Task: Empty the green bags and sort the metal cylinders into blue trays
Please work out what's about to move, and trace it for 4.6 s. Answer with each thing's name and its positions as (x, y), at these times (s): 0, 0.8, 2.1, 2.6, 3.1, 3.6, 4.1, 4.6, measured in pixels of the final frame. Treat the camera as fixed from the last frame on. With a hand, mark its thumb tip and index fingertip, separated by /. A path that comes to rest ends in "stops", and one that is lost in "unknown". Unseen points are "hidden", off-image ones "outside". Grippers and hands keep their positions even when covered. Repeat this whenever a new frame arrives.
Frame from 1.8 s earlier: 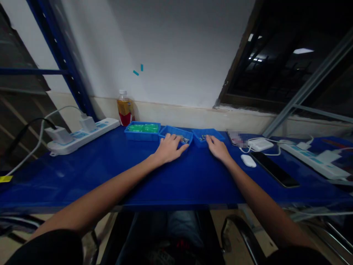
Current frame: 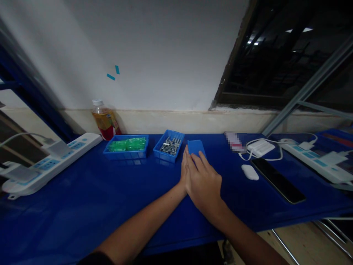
blue plastic tray: (169, 145) (169, 145) (172, 176) (153, 168) (163, 167) (169, 164) (179, 131) (174, 139)
blue plastic tray: (196, 152) (204, 149) (206, 138) stops
pile of metal cylinders: (170, 145) (170, 145) (165, 182) (161, 192) (157, 202) (161, 188) stops
left hand: (194, 162)/(195, 148) (203, 170)/(200, 160) (159, 170)/(159, 160) unknown
right hand: (190, 169)/(184, 158) (208, 163)/(201, 151) (172, 170)/(179, 155) (142, 185)/(162, 155) (158, 181)/(159, 162) (170, 182)/(170, 165) (190, 121)/(186, 120) (183, 133)/(181, 131)

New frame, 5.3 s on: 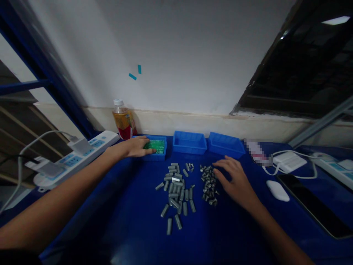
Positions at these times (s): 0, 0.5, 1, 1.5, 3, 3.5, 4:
bunch of green bags: (151, 146) (152, 146) (153, 147) (141, 142) (156, 185) (156, 185) (168, 181)
small bundle of green bags: hidden hidden hidden (171, 142) hidden (166, 138) (179, 133)
left hand: (157, 151)/(150, 145) (161, 152)/(152, 150) (160, 152)/(154, 147) (146, 130)/(139, 133) (158, 155)/(151, 148) (150, 151)/(149, 143) (168, 184)/(166, 171)
right hand: (215, 170)/(213, 166) (219, 175)/(216, 172) (219, 174)/(216, 172) (216, 175)/(213, 174) unknown

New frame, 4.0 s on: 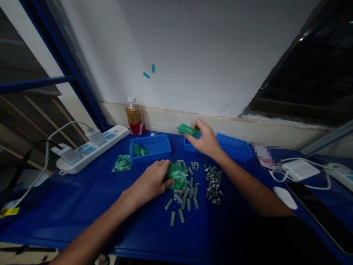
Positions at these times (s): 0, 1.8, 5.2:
blue plastic tray: (150, 148) (150, 148) (152, 138)
bunch of green bags: (173, 177) (168, 188) (168, 188)
small green bag: (122, 163) (123, 165) (140, 175)
small bundle of green bags: (188, 131) (199, 199) (197, 194)
left hand: (174, 180)/(173, 167) (133, 179)/(132, 163) (174, 147)/(175, 136)
right hand: (187, 136)/(193, 135) (201, 231)/(194, 198) unknown

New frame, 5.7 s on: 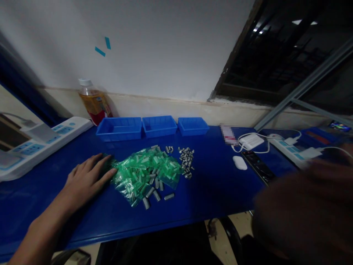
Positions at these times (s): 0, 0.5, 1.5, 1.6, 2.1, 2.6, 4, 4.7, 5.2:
small green bag: (109, 165) (92, 155) (157, 140) (160, 144) (153, 143) (170, 138) (156, 124) (114, 116) (121, 126)
left hand: (111, 167)/(112, 156) (89, 150)/(90, 142) (152, 146)/(155, 143) (156, 153)/(159, 151) (148, 147)/(149, 147) (147, 150)/(149, 138) (151, 123)/(155, 124) (120, 124)/(112, 111) (147, 156)/(146, 149)

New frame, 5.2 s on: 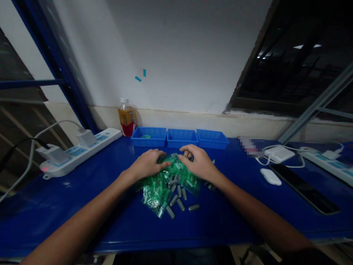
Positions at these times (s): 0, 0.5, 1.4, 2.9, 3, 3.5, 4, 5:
small green bag: hidden hidden hidden hidden (174, 159) (162, 124) (151, 145) (148, 149)
left hand: (170, 162)/(167, 156) (173, 160)/(174, 159) (161, 146)/(157, 153) (158, 137)/(157, 149) (168, 155)/(164, 158) (157, 131)/(155, 131) (152, 155)/(152, 156) (151, 158)/(145, 152)
right hand: (179, 159)/(177, 155) (179, 156)/(177, 168) (183, 165)/(182, 153) (184, 160)/(180, 152) (184, 160)/(181, 154) (180, 164)/(177, 162) (176, 168)/(173, 165) (180, 150)/(180, 145)

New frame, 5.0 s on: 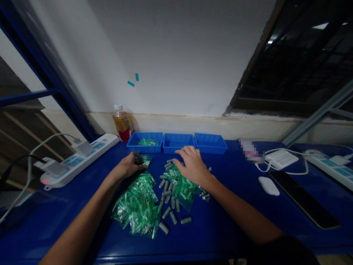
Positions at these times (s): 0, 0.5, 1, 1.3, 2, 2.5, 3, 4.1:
small green bag: (143, 160) (147, 138) (149, 142) hidden hidden hidden hidden hidden
small green bag: hidden hidden hidden hidden (222, 180) (185, 194) (180, 181) (176, 175)
small green bag: hidden hidden hidden (186, 191) (186, 188) (160, 149) (147, 142) (147, 142)
left hand: (147, 166)/(142, 159) (150, 140)/(142, 128) (183, 171)/(184, 177) (175, 167)/(173, 172) (192, 208)/(193, 204) (158, 149)/(156, 146) (165, 172)/(164, 167) (170, 160)/(170, 159)
right hand: (175, 161)/(175, 154) (184, 184)/(178, 172) (184, 178)/(175, 182) (199, 171)/(194, 165) (216, 183)/(220, 170) (183, 190)/(178, 182) (184, 196)/(182, 190) (184, 178)/(184, 174)

